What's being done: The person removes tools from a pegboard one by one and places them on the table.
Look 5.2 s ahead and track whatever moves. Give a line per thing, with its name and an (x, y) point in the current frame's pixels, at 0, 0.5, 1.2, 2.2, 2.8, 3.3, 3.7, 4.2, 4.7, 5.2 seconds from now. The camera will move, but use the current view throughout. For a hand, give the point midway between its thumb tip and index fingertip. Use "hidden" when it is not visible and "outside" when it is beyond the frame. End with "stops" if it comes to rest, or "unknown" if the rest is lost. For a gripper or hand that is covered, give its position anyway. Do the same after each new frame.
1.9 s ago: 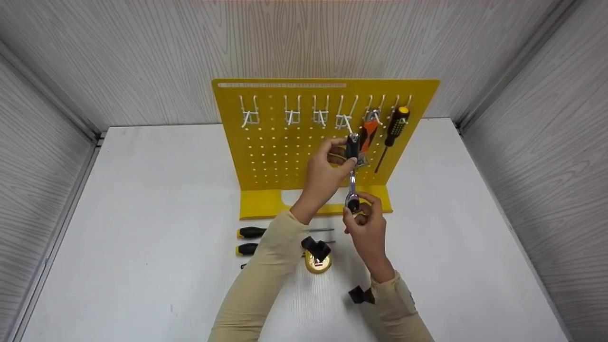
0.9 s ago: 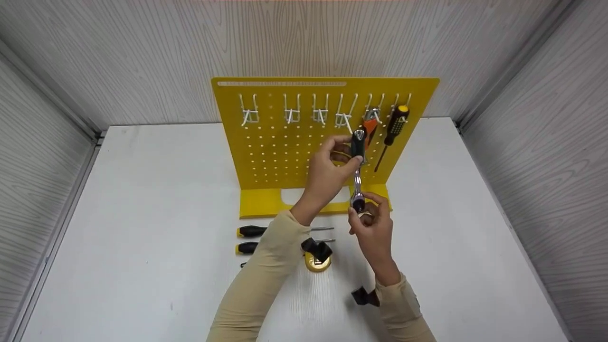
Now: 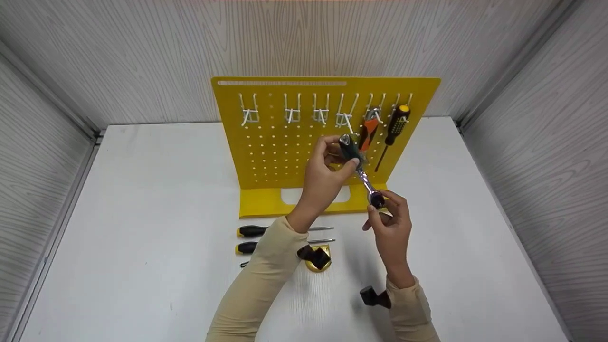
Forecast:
ratchet wrench with dark handle: (361, 171) (363, 174) (363, 185) (372, 198) (372, 205) (373, 209) (373, 212) (373, 216) stops
left hand: (347, 146) (343, 154) (339, 171) (345, 195) (348, 202) (347, 206) (346, 210) (345, 213) (341, 216) (339, 217)
right hand: (370, 194) (380, 193) (384, 192) (391, 194) (392, 201) (392, 205) (391, 207) (391, 211) stops

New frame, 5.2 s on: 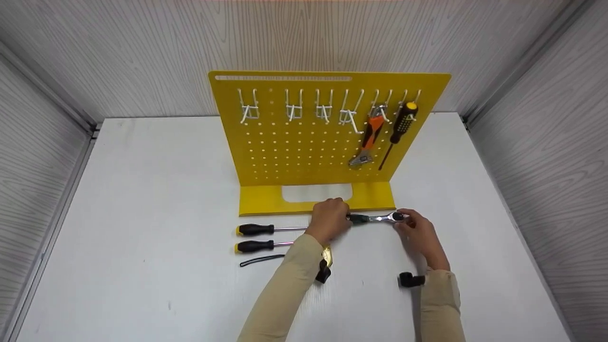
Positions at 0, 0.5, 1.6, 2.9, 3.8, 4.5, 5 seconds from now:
left hand: (341, 216) (341, 215) (341, 213) (336, 194) (338, 179) (343, 162) (358, 152)
right hand: (394, 213) (392, 213) (394, 212) (402, 205) (391, 198) (376, 184) (368, 176)

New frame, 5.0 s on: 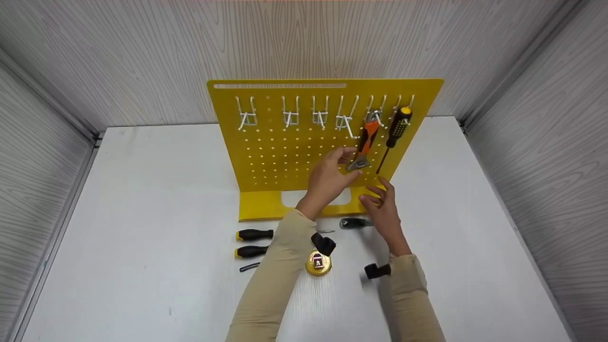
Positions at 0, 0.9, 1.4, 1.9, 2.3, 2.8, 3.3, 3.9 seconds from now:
orange-handled adjustable wrench: (366, 141) (367, 140) (366, 140) (363, 145) (363, 148) (363, 151) (366, 154) (369, 156)
left hand: (355, 157) (361, 147) (361, 144) (361, 147) (360, 148) (361, 148) (363, 145) (366, 143)
right hand: (366, 180) (357, 169) (359, 167) (355, 171) (354, 176) (355, 179) (358, 180) (356, 185)

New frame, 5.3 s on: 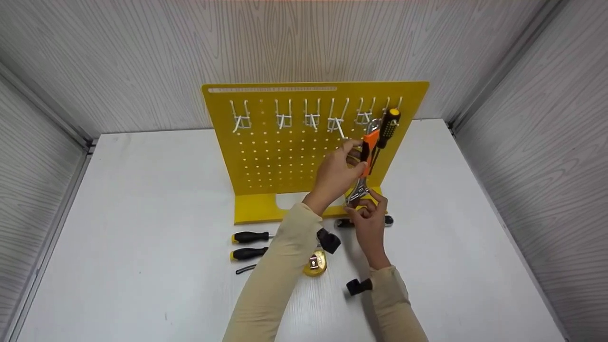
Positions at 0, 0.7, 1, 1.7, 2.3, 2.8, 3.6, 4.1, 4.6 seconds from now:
orange-handled adjustable wrench: (368, 161) (364, 171) (361, 178) (367, 192) (365, 214) (368, 223) (372, 231) (371, 235) (371, 238)
left hand: (362, 150) (359, 162) (353, 167) (347, 171) (337, 203) (337, 217) (341, 230) (339, 236) (337, 239)
right hand: (354, 193) (361, 200) (365, 202) (379, 207) (388, 217) (397, 224) (404, 230) (401, 232) (400, 235)

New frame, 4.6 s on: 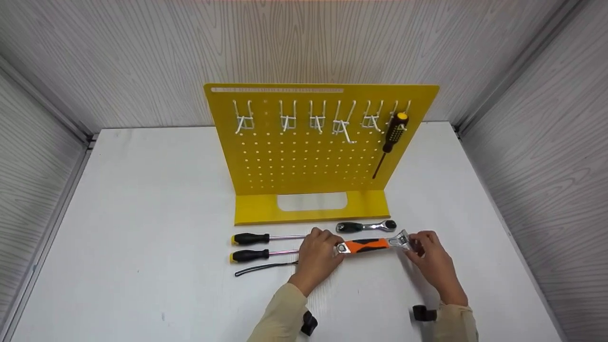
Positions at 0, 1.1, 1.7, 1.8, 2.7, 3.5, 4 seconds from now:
left hand: (338, 243) (338, 238) (338, 237) (338, 237) (340, 237) (347, 223) (353, 209)
right hand: (402, 241) (401, 241) (401, 239) (401, 239) (402, 237) (407, 225) (409, 218)

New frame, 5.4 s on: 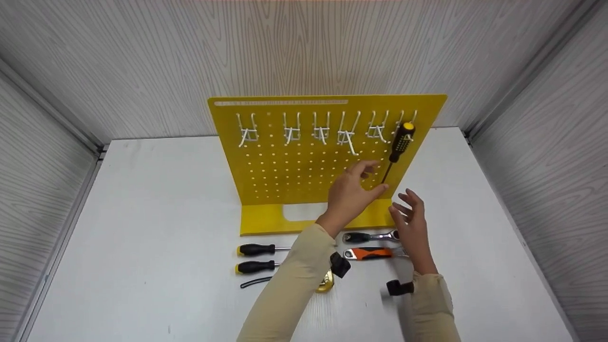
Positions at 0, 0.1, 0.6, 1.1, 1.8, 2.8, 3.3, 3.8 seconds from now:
black screwdriver with yellow-dotted grip: (396, 153) (396, 153) (396, 153) (396, 153) (393, 157) (396, 162) (399, 167) (403, 177)
left hand: (379, 169) (380, 167) (390, 157) (394, 152) (390, 152) (392, 153) (396, 157) (400, 167)
right hand: (393, 192) (392, 191) (382, 184) (379, 179) (371, 184) (371, 196) (375, 200) (382, 208)

